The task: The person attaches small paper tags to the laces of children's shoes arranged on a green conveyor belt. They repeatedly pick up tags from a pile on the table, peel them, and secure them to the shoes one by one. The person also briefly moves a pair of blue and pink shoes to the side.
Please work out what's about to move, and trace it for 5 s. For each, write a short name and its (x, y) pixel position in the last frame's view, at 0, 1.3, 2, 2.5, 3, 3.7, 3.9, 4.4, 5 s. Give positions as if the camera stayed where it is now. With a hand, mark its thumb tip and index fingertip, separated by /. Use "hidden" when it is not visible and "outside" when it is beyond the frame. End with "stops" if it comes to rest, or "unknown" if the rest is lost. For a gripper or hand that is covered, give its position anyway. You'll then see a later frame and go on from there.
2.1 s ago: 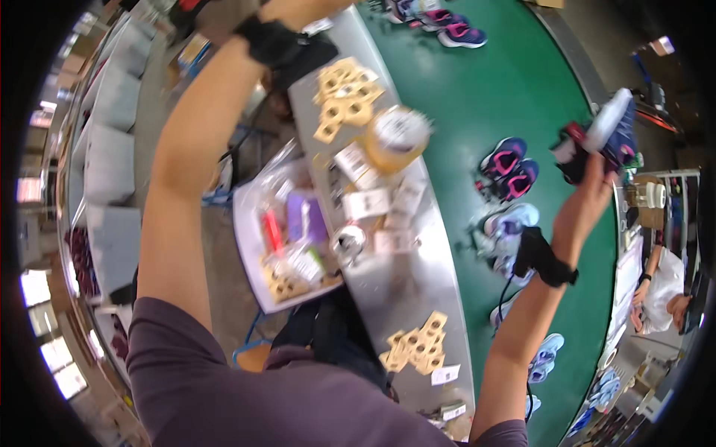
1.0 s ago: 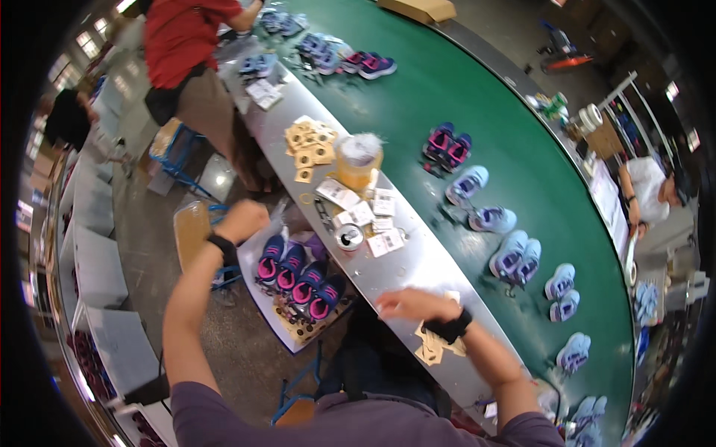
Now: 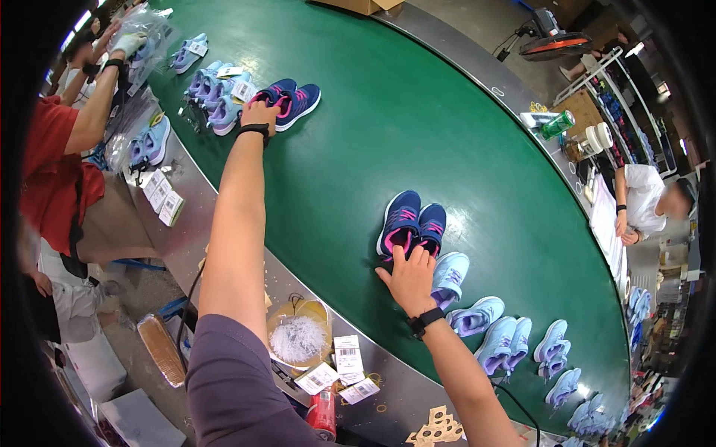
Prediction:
navy and pink shoe pair: (285, 103) (245, 426) (270, 414) (270, 414) (270, 414) (270, 414) (270, 414) (270, 414) hidden
navy and pink shoe pair: (412, 227) (298, 446) (325, 439) (325, 439) (325, 439) (325, 439) (325, 439) (325, 439) hidden
light blue shoe pair: (461, 296) (461, 296) (461, 296) (434, 268) (449, 299) (530, 352) (529, 362) stops
light blue shoe pair: (503, 344) (503, 344) (503, 344) (503, 344) (497, 336) (547, 379) stops
light blue shoe pair: (552, 349) (552, 349) (552, 349) (548, 339) (541, 362) (554, 388) stops
white barcode tag: (472, 426) (472, 426) (472, 426) (472, 426) (472, 426) (472, 426) (472, 426) (472, 425) (482, 445)
tan tag with black circle: hidden hidden hidden hidden hidden hidden (454, 422) (450, 419) (502, 444)
left hand: (272, 131)/(278, 112) (253, 429)/(244, 421) (428, 417)/(428, 408) (389, 292)/(407, 273) (425, 327)/(441, 318) (517, 383)/(530, 367) (498, 387)/(490, 383) (433, 406)/(432, 402) (491, 435)/(491, 430)
right hand: (379, 269)/(399, 252) outside outside (530, 353)/(537, 341) (517, 377)/(529, 369) (549, 396)/(556, 387) (496, 433)/(492, 433) (473, 428)/(473, 429) (482, 446)/(479, 445)

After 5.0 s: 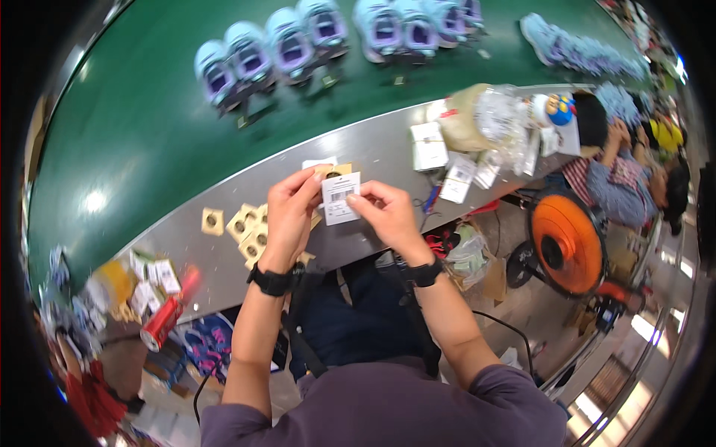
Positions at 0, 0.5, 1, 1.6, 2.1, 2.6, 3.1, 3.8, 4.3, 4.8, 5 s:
white barcode tag: (341, 198) (417, 161) (499, 125) (398, 97) (306, 42) (268, 14) (247, 0) (191, 42) (191, 50) (159, 64) (159, 64)
tan tag with black circle: (333, 172) (421, 137) (503, 111) (398, 89) hidden hidden hidden hidden hidden (174, 58) (174, 58)
left hand: (317, 175)/(325, 165) (471, 143)/(479, 134) (486, 115)/(487, 106) (395, 99)/(389, 91) (309, 67)/(303, 53) (225, 51)/(230, 51) (218, 47)/(221, 45) (186, 44)/(192, 38) (190, 49)/(188, 38) (188, 83)/(175, 77) (230, 203)/(212, 200)
right hand: (350, 198)/(351, 199) (519, 103)/(520, 98) (592, 139)/(584, 129) (412, 99)/(413, 70) (323, 36)/(323, 33) (255, 10)/(240, 12) (232, 35)/(234, 39) (202, 23)/(200, 28) (195, 37)/(195, 35) (207, 46)/(213, 38) (349, 133)/(361, 132)

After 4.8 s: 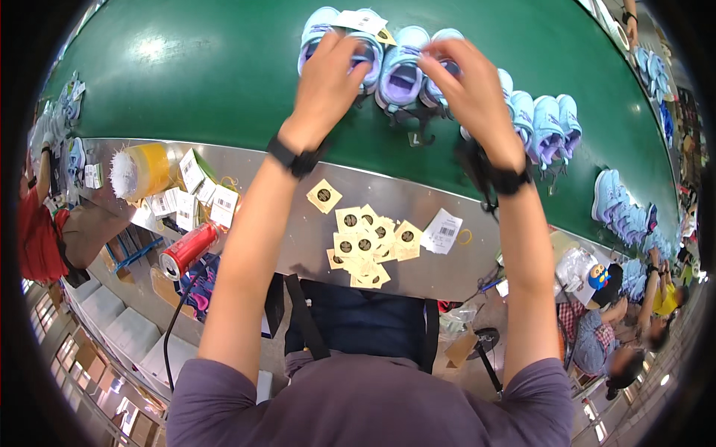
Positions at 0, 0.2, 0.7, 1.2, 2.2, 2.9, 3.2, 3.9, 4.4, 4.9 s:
white barcode tag: (442, 231) (442, 231) (453, 235) (477, 259) (578, 284) (579, 281) (586, 234) (504, 17) (469, 20) (436, 25)
tan tag with black circle: (323, 196) (323, 196) (322, 190) (486, 242) hidden (570, 266) hidden hidden hidden hidden
left hand: (368, 62)/(360, 46) (328, 188)/(313, 174) (320, 183)/(323, 174) (468, 237)/(470, 232) (576, 269)/(579, 263) (565, 266)/(566, 258) (553, 249)/(564, 247) (414, 37)/(416, 39) (415, 32)/(416, 34) (405, 15)/(404, 10)
right hand: (426, 60)/(431, 54) (467, 210)/(471, 211) (463, 235)/(463, 234) (479, 254)/(479, 255) (613, 324)/(613, 320) (567, 267)/(581, 257) (570, 240)/(568, 232) (492, 34)/(482, 23) (434, 39)/(430, 40) (428, 9)/(431, 8)

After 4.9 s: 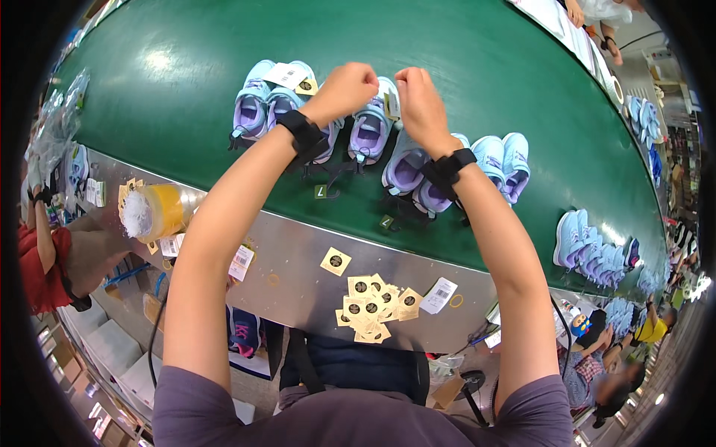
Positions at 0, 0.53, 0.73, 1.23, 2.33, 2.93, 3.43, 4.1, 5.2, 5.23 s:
light blue shoe pair: (418, 173) (418, 173) (418, 173) (418, 173) (452, 164) (459, 174) stops
light blue shoe pair: (501, 168) (501, 168) (501, 168) (501, 168) (514, 183) (512, 198) stops
white barcode tag: (392, 103) (375, 100) (371, 100) (363, 97) stops
white barcode tag: (439, 295) (439, 295) (439, 295) (439, 295) (439, 295) (446, 297) (460, 303) (498, 333) (566, 347) (564, 345)
tan tag with black circle: (336, 261) (336, 261) (336, 261) (336, 261) hidden (339, 259) (332, 251) (491, 322) (565, 326) (566, 326)
left hand: (371, 89)/(372, 82) (369, 86)/(371, 72) (367, 85)/(368, 69) (358, 87)/(359, 73) (449, 211)/(454, 191) (343, 252)/(325, 245) (325, 245)/(314, 235) (485, 311)/(488, 300) (555, 324)/(563, 313) (555, 322)/(563, 306)
right hand: (390, 83)/(394, 80) (383, 80)/(384, 75) (378, 80)/(381, 73) (366, 80)/(371, 74) (482, 218)/(499, 202) (443, 290)/(454, 291) (456, 292)/(462, 289) (484, 317)/(496, 308) (582, 347)/(582, 339) (574, 339)/(575, 329)

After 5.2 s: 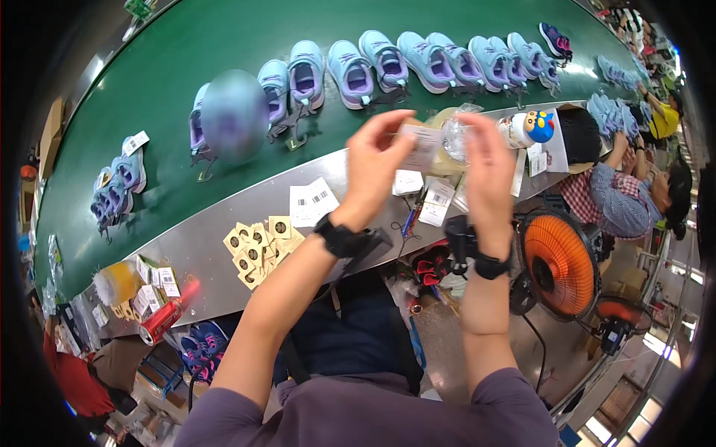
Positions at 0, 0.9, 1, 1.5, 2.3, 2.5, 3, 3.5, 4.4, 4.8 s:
white barcode tag: (420, 146) (316, 120) (305, 108) (278, 86) (253, 66) (241, 72) (210, 88) (211, 90) (201, 92) (201, 92)
tan tag with black circle: (412, 125) (305, 115) (297, 109) hidden hidden hidden hidden hidden hidden hidden
white barcode tag: (320, 198) (320, 198) (320, 198) (320, 198) (320, 198) (320, 198) (320, 198) (320, 198) (320, 198) (371, 185)
left hand: (415, 137)/(412, 113) (319, 129)/(315, 119) (307, 127)/(306, 118) (252, 93)/(250, 85) (224, 101)/(227, 100) (222, 99)/(224, 98) (198, 84)/(208, 81) (208, 88)/(210, 76) (247, 181)/(240, 176) (270, 222)/(263, 214)
right hand: (468, 134)/(460, 124) (333, 117)/(329, 100) (323, 110)/(321, 100) (257, 64)/(260, 66) (249, 91)/(250, 90) (229, 94)/(236, 92) (217, 68)/(215, 75) (212, 77)/(214, 74) (318, 95)/(323, 94) (376, 187)/(392, 181)

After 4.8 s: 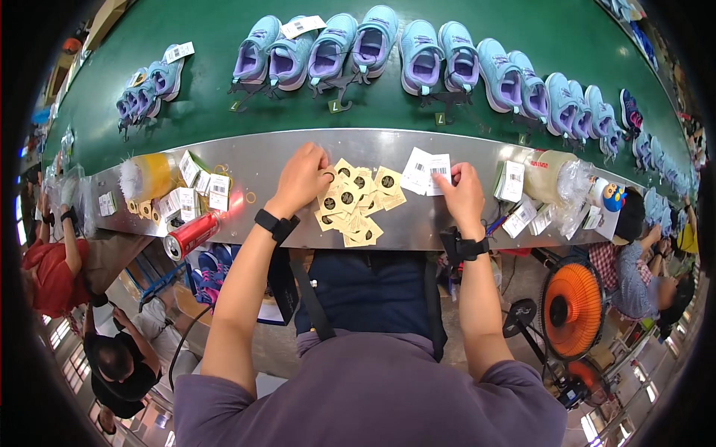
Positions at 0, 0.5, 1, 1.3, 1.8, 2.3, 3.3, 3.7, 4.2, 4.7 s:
white barcode tag: (440, 173) (457, 179) (572, 196) (567, 185) (556, 164) (539, 137) (477, 21) (442, 7) outside outside
tan tag with black circle: (328, 177) (448, 157) (560, 184) (554, 172) (539, 148) (519, 120) (489, 46) hidden hidden hidden
left hand: (327, 173)/(322, 164) (438, 159)/(443, 155) (551, 184)/(555, 175) (559, 190)/(565, 187) (577, 190)/(583, 186) (514, 123)/(505, 110) (481, 71)/(490, 65) (378, 7)/(374, 4) (344, 27)/(351, 28) (347, 17)/(347, 16)
right hand: (438, 175)/(454, 174) (457, 178)/(456, 179) (589, 175)/(590, 172) (589, 161)/(590, 159) (646, 219)/(648, 207) (534, 137)/(538, 132) (497, 66)/(490, 59) outside (387, 21)/(374, 12) (356, 15)/(358, 16)

